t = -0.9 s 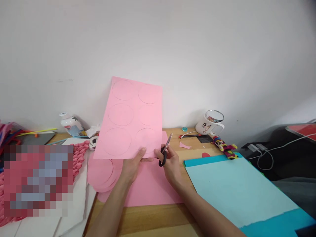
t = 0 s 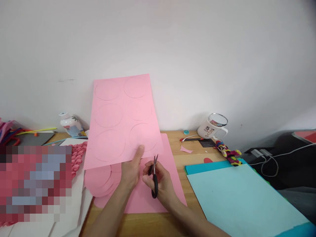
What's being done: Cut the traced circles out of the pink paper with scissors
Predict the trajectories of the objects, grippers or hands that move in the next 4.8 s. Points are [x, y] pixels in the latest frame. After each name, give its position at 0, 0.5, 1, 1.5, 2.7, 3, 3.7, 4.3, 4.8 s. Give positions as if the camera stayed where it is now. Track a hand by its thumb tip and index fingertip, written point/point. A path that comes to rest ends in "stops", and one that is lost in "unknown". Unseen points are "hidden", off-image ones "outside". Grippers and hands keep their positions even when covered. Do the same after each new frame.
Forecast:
pink paper sheet with traced circles: [123, 118] [128, 134] [129, 140] [130, 142] [130, 144] [126, 145] [126, 146] [132, 149] [132, 151]
black-handled scissors: [154, 175] [153, 170] [157, 167] [161, 165] [160, 165] [160, 159] [159, 161] [164, 166] [165, 166]
left hand: [142, 147]/[142, 144] [148, 152]/[146, 156] [149, 156]/[148, 152] [152, 157]/[151, 154] [154, 158]/[153, 170] [151, 156]/[152, 166] [152, 155]/[151, 167] [156, 159]/[153, 156] [156, 161]/[155, 160]
right hand: [143, 177]/[147, 171] [142, 172]/[146, 169] [146, 169]/[153, 166] [150, 164]/[157, 165] [151, 162]/[156, 166] [150, 159]/[155, 161] [151, 161]/[154, 167] [155, 165]/[162, 169] [155, 166]/[164, 169]

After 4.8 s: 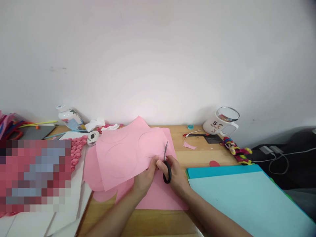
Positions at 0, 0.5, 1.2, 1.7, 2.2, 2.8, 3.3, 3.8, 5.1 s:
left hand: [156, 157]/[155, 156] [157, 157]/[159, 168] [157, 157]/[160, 167] [158, 158]/[159, 169] [157, 157]/[159, 169] [157, 155]/[159, 169] [157, 157]/[157, 161] [157, 157]/[158, 162] [158, 156]/[159, 171]
right hand: [155, 163]/[165, 166] [155, 162]/[161, 165] [155, 163]/[161, 166] [156, 162]/[160, 166] [156, 161]/[160, 170] [156, 160]/[160, 170] [154, 165]/[155, 162] [155, 165]/[160, 164] [154, 165]/[160, 163]

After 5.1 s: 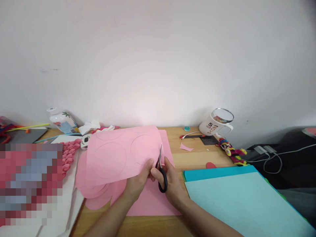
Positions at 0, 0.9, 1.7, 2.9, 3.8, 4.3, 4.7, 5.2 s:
pink paper sheet with traced circles: [124, 149] hidden [126, 147] [126, 145] [126, 144] [126, 143] [127, 142] [129, 141]
right hand: [149, 170]/[156, 166] [149, 170]/[153, 161] [150, 168]/[154, 161] [149, 171]/[154, 159] [150, 171]/[155, 159] [151, 168]/[156, 159] [151, 168]/[156, 159] [149, 171]/[159, 159]

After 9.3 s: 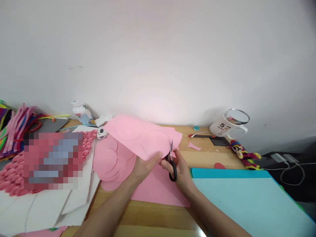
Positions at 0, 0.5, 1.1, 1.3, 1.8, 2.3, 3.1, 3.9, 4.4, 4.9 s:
black-handled scissors: [171, 161] [170, 161] [171, 161] [171, 161] [169, 161] [165, 166] [168, 164] stops
left hand: [161, 153]/[160, 145] [162, 152]/[161, 145] [161, 151]/[158, 142] [161, 152]/[158, 141] [156, 150]/[157, 144] [160, 152]/[160, 154] [162, 154]/[163, 154] [162, 152]/[160, 159] unknown
right hand: [160, 162]/[166, 151] [160, 160]/[165, 151] [160, 161]/[166, 151] [160, 161]/[166, 152] [159, 161]/[166, 153] [154, 168]/[161, 155] [158, 169]/[162, 151] [159, 165]/[162, 151] stops

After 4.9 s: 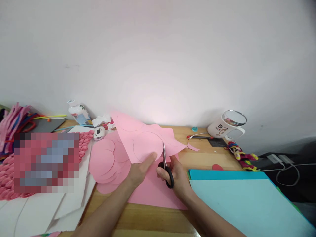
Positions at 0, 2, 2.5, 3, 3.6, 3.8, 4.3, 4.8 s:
pink paper sheet with traced circles: hidden [150, 139] [152, 139] [153, 140] [159, 142] stops
right hand: [155, 168]/[160, 155] [155, 167]/[160, 173] [156, 167]/[159, 176] [154, 167]/[160, 176] [153, 169]/[159, 168] [153, 168]/[158, 168] [154, 167]/[159, 173] [154, 167]/[159, 174]

